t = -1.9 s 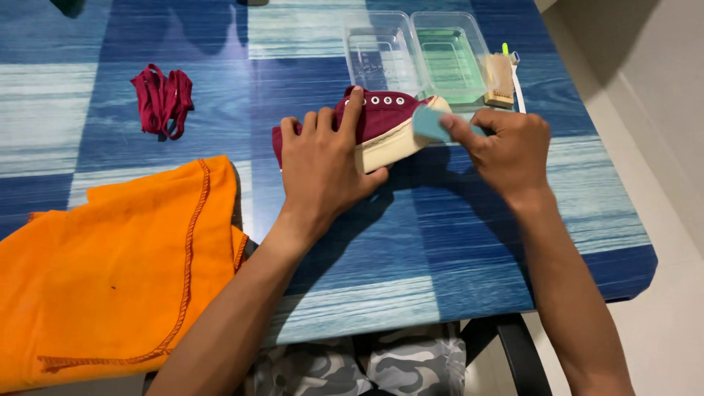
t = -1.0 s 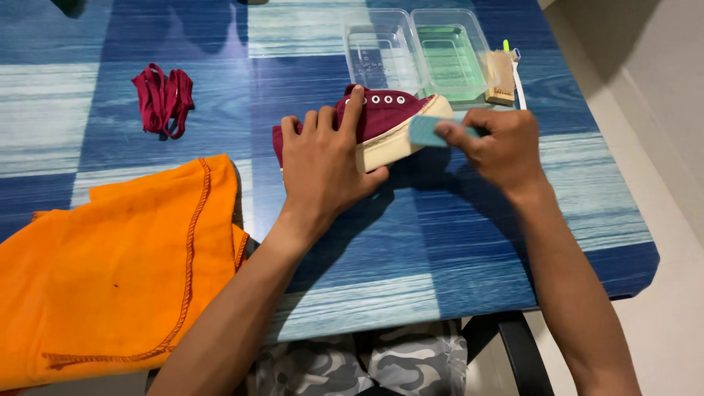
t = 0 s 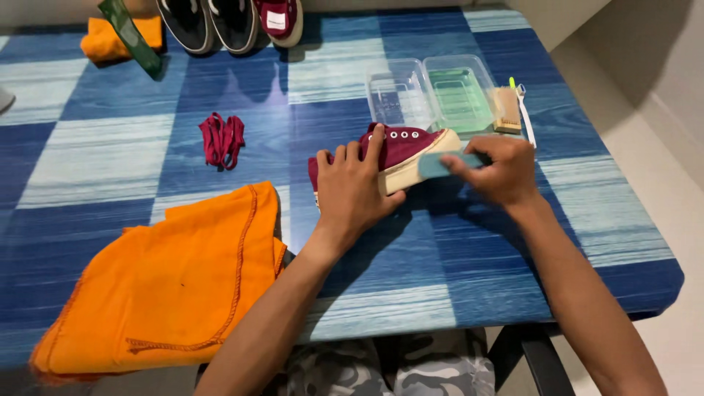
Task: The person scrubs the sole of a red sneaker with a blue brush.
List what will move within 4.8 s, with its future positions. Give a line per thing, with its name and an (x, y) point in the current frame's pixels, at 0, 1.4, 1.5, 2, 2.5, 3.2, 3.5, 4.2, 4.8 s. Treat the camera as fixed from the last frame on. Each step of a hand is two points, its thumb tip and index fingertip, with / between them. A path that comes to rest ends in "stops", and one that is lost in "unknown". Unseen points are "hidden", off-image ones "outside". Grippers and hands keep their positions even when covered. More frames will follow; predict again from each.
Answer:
blue scrub brush: (449, 164) (423, 159) (431, 145) (435, 140) (429, 147) (429, 140) (428, 140) (429, 142) (432, 158)
left hand: (401, 195)/(380, 125) (391, 189)/(363, 130) stops
right hand: (440, 158)/(469, 161) (428, 136)/(443, 143) (440, 123)/(456, 135) (441, 120)/(463, 133) (434, 126)/(453, 139) (434, 119)/(455, 131) (433, 118)/(454, 132) (407, 146)/(452, 130) (413, 172)/(447, 141)

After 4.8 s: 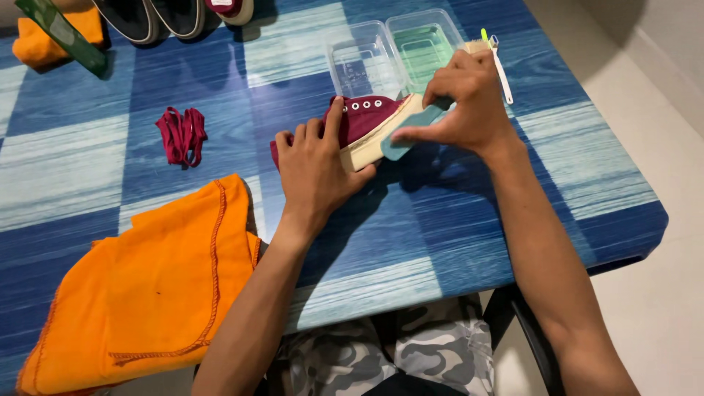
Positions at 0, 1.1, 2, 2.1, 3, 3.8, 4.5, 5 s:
blue scrub brush: (414, 129) (413, 129) (413, 112) (414, 108) (415, 123) (420, 113) (418, 121) (416, 110)
right hand: (394, 144)/(430, 109) (395, 146)/(427, 110) (393, 115)/(440, 98) (394, 110)/(442, 101) (398, 136)/(435, 106) (403, 112)/(442, 98) (399, 124)/(429, 107) (397, 102)/(432, 101)

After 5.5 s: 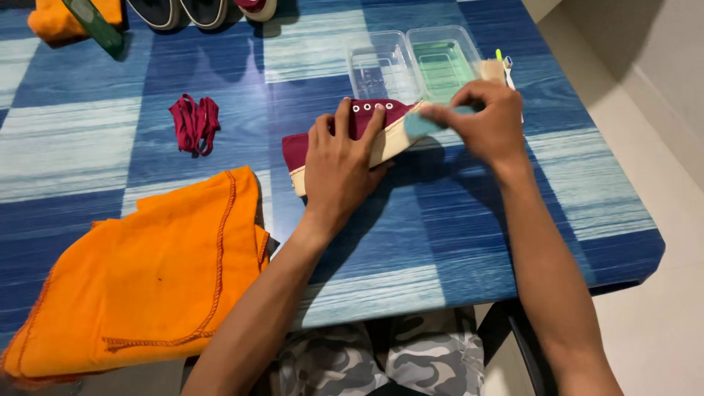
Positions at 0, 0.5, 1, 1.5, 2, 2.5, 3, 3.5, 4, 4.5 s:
blue scrub brush: (437, 119) (438, 113) (429, 135) (439, 115) (437, 125) (429, 144) (428, 120) (429, 130) (428, 143) (437, 137)
left hand: (383, 167)/(379, 107) (376, 166)/(385, 112) (375, 167)/(386, 112) (381, 166)/(383, 109) (380, 167)/(382, 112) (365, 174)/(378, 115) (370, 169)/(374, 114) (370, 171)/(374, 113) (372, 171)/(376, 115) (364, 175)/(378, 117)
right hand: (419, 114)/(448, 116) (425, 103)/(454, 112) (411, 133)/(443, 126) (422, 107)/(456, 112) (419, 121)/(451, 117) (411, 143)/(442, 128) (412, 113)/(447, 114) (411, 129)/(445, 118) (412, 145)/(440, 129) (420, 132)/(449, 124)

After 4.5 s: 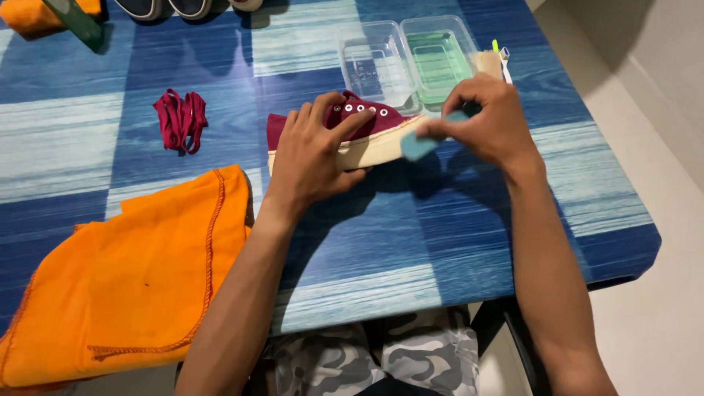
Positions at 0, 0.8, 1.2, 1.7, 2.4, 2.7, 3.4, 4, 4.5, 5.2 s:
blue scrub brush: (432, 133) (425, 123) (426, 116) (431, 130) (443, 106) (419, 123) (430, 114) (419, 117) (420, 116) (409, 123)
right hand: (415, 128)/(445, 120) (408, 117)/(442, 111) (410, 105)/(445, 110) (415, 125)/(444, 114) (426, 98)/(457, 104) (401, 116)/(432, 114) (414, 107)/(445, 105) (401, 110)/(434, 108) (404, 109)/(437, 107) (391, 115)/(425, 113)

